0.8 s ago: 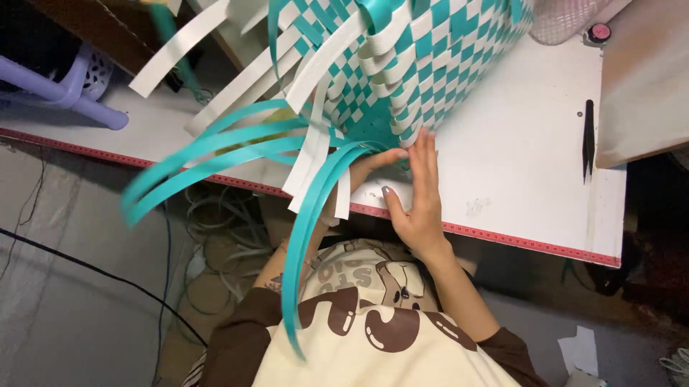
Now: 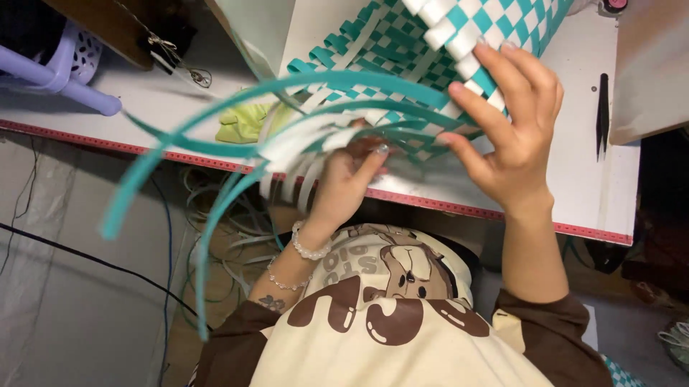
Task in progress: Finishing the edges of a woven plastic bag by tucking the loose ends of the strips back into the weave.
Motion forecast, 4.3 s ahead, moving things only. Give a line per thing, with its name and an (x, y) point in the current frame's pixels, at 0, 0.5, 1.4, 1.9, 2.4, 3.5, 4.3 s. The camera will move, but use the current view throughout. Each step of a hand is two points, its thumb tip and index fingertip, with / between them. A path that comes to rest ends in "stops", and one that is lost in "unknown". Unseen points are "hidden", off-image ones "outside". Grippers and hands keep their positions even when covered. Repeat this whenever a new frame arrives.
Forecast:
teal and white woven plastic bag: (436, 70) (409, 12) outside outside outside (418, 26) (410, 29)
left hand: (384, 152)/(392, 145) (353, 94)/(342, 69) (453, 76)/outside (440, 38)/outside (416, 17)/(398, 11) (419, 138)/(414, 130) (417, 125)/(418, 115)
right hand: (439, 133)/(453, 86) (457, 23)/outside outside outside outside (448, 120)/(440, 102) (461, 107)/(448, 113)

